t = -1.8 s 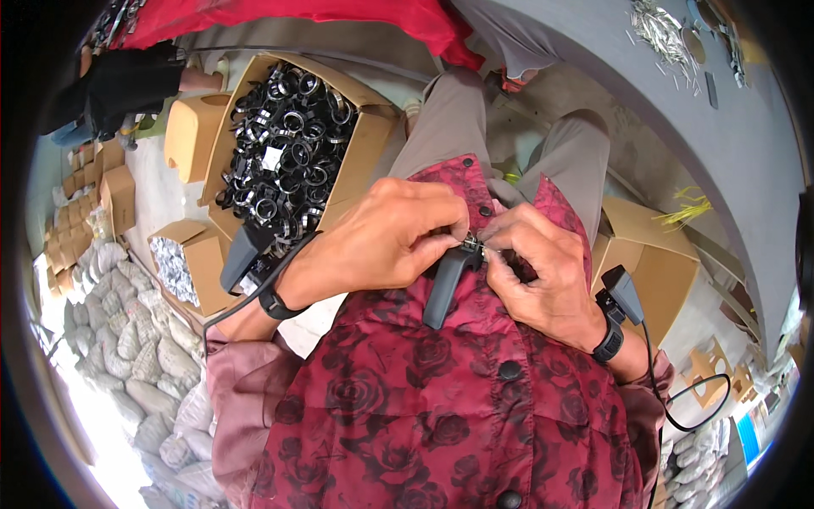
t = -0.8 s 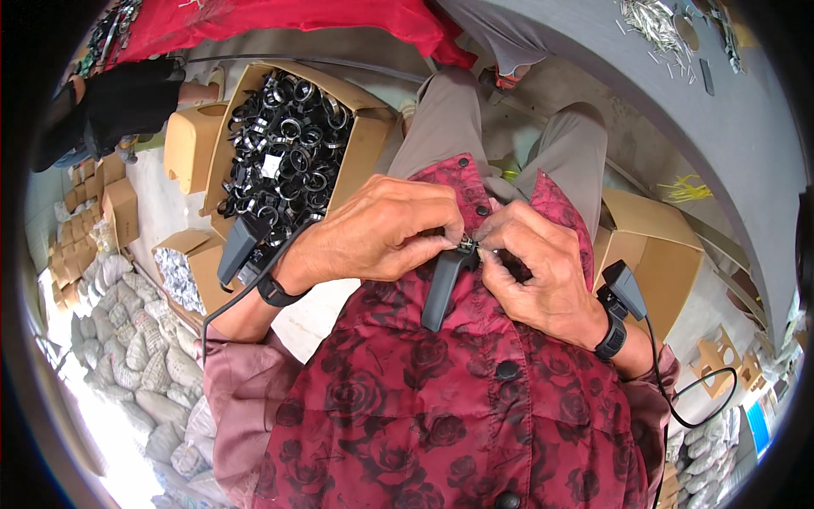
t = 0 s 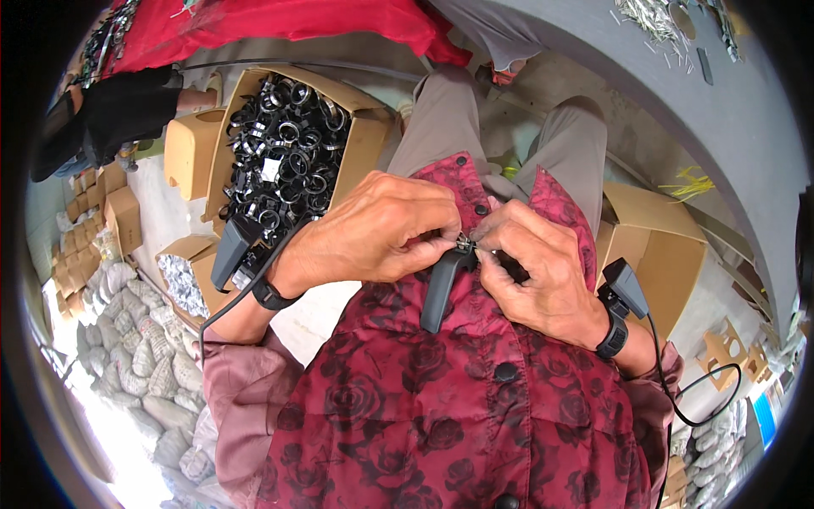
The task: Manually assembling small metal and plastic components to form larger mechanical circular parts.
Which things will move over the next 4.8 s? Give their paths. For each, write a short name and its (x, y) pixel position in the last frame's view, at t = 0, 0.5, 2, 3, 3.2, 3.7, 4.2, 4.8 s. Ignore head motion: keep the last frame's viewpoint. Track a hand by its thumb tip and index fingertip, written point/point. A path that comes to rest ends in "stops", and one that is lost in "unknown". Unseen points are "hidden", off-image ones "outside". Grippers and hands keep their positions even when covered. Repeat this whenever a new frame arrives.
black-handled ring with hinged metal lid: (449, 270) (449, 271) (456, 274) (460, 271) (461, 271) stops
left hand: (437, 242)/(438, 230) (436, 247)/(437, 237) (446, 249)/(445, 238) (454, 245)/(450, 232) (455, 237)/(449, 225) (455, 239)/(452, 226) (457, 241)/(454, 230) (464, 237)/(467, 230)
right hand: (488, 255)/(494, 248) (485, 259)/(492, 251) (490, 259)/(504, 258) (495, 254)/(498, 249) (495, 254)/(498, 249) (499, 253)/(500, 245) (502, 256)/(507, 249) (504, 257)/(514, 254)

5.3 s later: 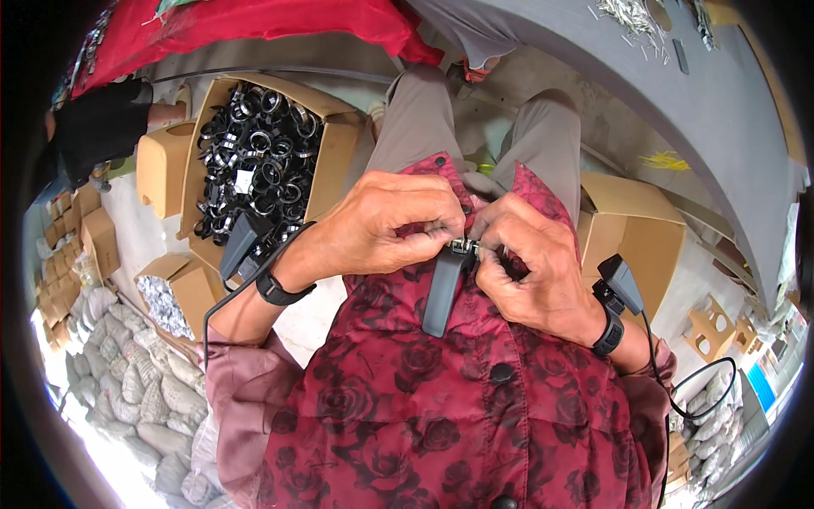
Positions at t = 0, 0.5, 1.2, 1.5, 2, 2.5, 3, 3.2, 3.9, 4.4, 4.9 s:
right hand: (488, 255)/(497, 250) (484, 253)/(490, 246) (477, 258)/(483, 246) (473, 255)/(478, 245) (477, 254)/(479, 245) (480, 253)/(481, 246) (480, 252)/(481, 246) (482, 252)/(484, 247) (482, 253)/(484, 246) (480, 252)/(486, 244) (475, 242)/(474, 228)

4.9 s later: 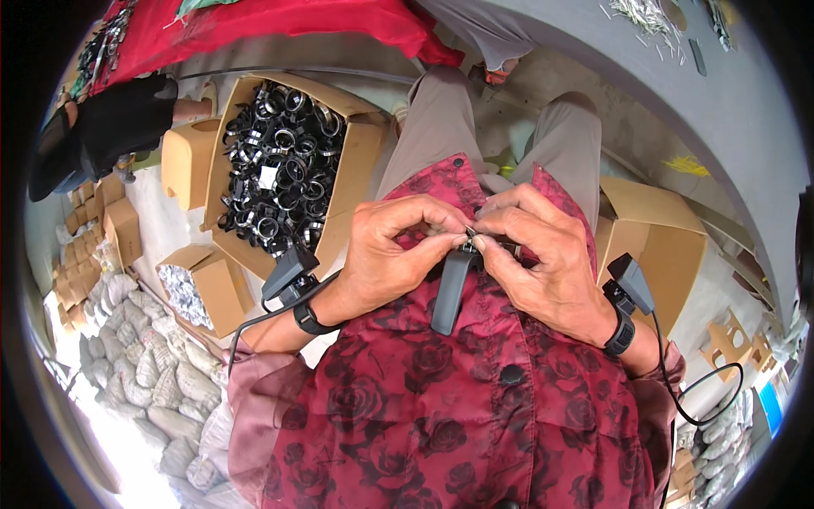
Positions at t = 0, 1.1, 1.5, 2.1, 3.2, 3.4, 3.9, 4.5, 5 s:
black-handled ring with hinged metal lid: (457, 267) (448, 271) (473, 272) (480, 280) (480, 276) stops
left hand: (457, 237)/(456, 230) (449, 242)/(447, 235) (463, 238)/(463, 231) (470, 245)/(475, 240) (470, 243)/(474, 235) (466, 244)/(472, 237) (466, 237)/(477, 234) (474, 236)/(480, 231) (478, 238)/(482, 234)
right hand: (486, 243)/(485, 230) (471, 251)/(486, 240) (495, 247)/(505, 239) (504, 248)/(509, 238) (500, 245)/(506, 233) (502, 248)/(502, 232) (513, 257)/(513, 242) (516, 257)/(529, 251) (516, 256)/(530, 254)

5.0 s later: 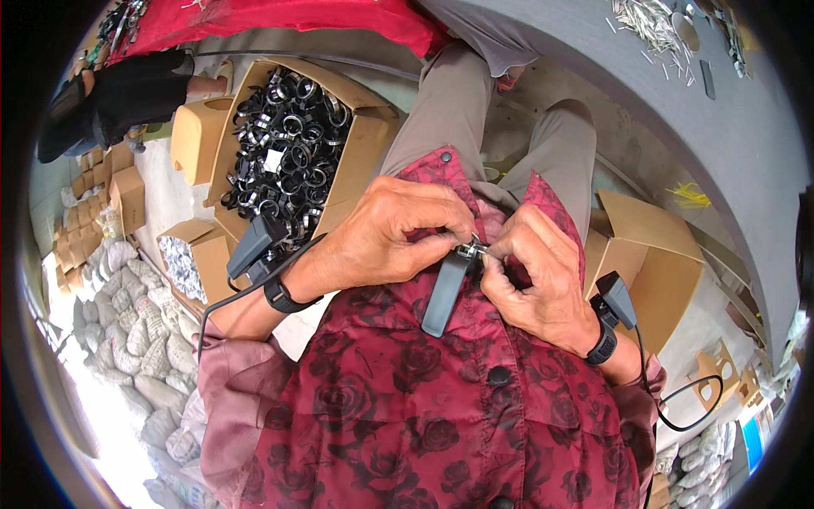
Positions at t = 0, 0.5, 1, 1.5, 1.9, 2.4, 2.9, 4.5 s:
black-handled ring with hinged metal lid: (455, 272) (452, 274) (454, 276) (450, 276) (454, 277) (453, 278) (460, 260) outside
left hand: (456, 238)/(461, 234) (449, 239)/(457, 237) (447, 241)/(458, 240) (443, 239)/(450, 237) (450, 237)/(454, 236) (447, 233)/(452, 239) (452, 219)/(460, 221) (512, 6)/outside
right hand: (495, 260)/(507, 259) (489, 260)/(495, 255) (477, 256)/(481, 246) (473, 256)/(478, 248) (478, 258)/(482, 248) (476, 259)/(488, 253) (485, 241)/(490, 234) (703, 98)/(714, 94)

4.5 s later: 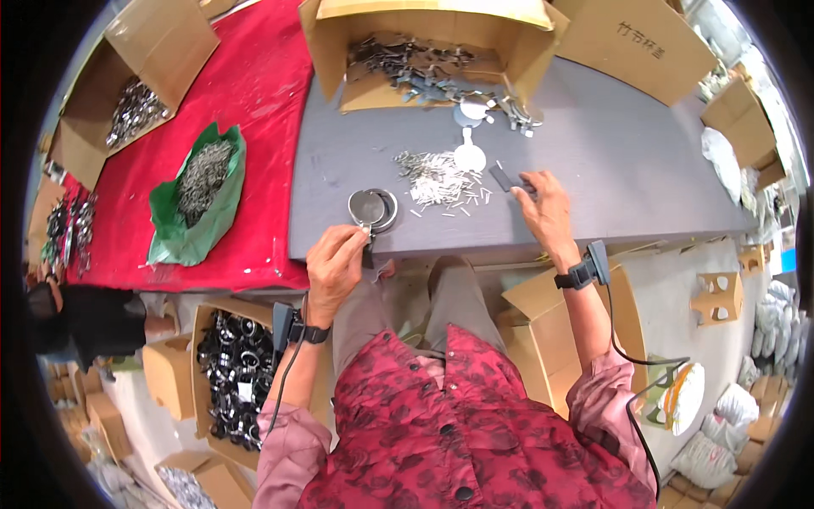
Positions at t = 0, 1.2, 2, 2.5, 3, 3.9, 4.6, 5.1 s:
left hand: (361, 240)/(364, 233) (381, 239)/(359, 218) (395, 249)/(378, 233) (395, 252)/(382, 232) (395, 254)/(381, 231) (393, 250)/(375, 230) (385, 248)/(370, 227) (382, 252)/(367, 225)
right hand: (515, 190)/(523, 176) (397, 241)/(382, 219) (405, 237)/(387, 222) (407, 238)/(389, 221) (400, 240)/(386, 225) (416, 233)/(408, 211) (394, 236)/(394, 229) (393, 235)/(393, 229)

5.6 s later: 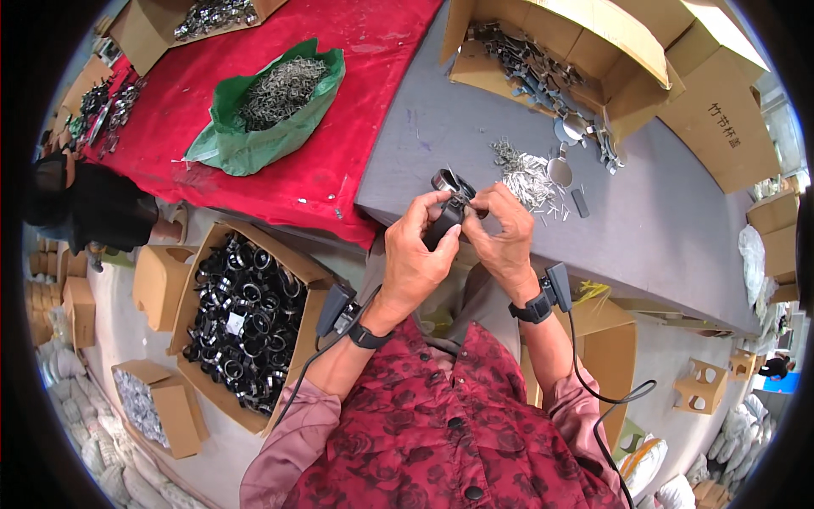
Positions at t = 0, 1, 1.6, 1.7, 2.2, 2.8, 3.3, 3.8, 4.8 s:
right hand: (470, 212)/(477, 206) (470, 211)/(473, 205) (467, 212)/(474, 207) (468, 212)/(473, 206) (463, 210)/(466, 201) (465, 207)/(466, 203) (467, 210)/(468, 204) (470, 213)/(466, 192) (478, 222)/(464, 207)

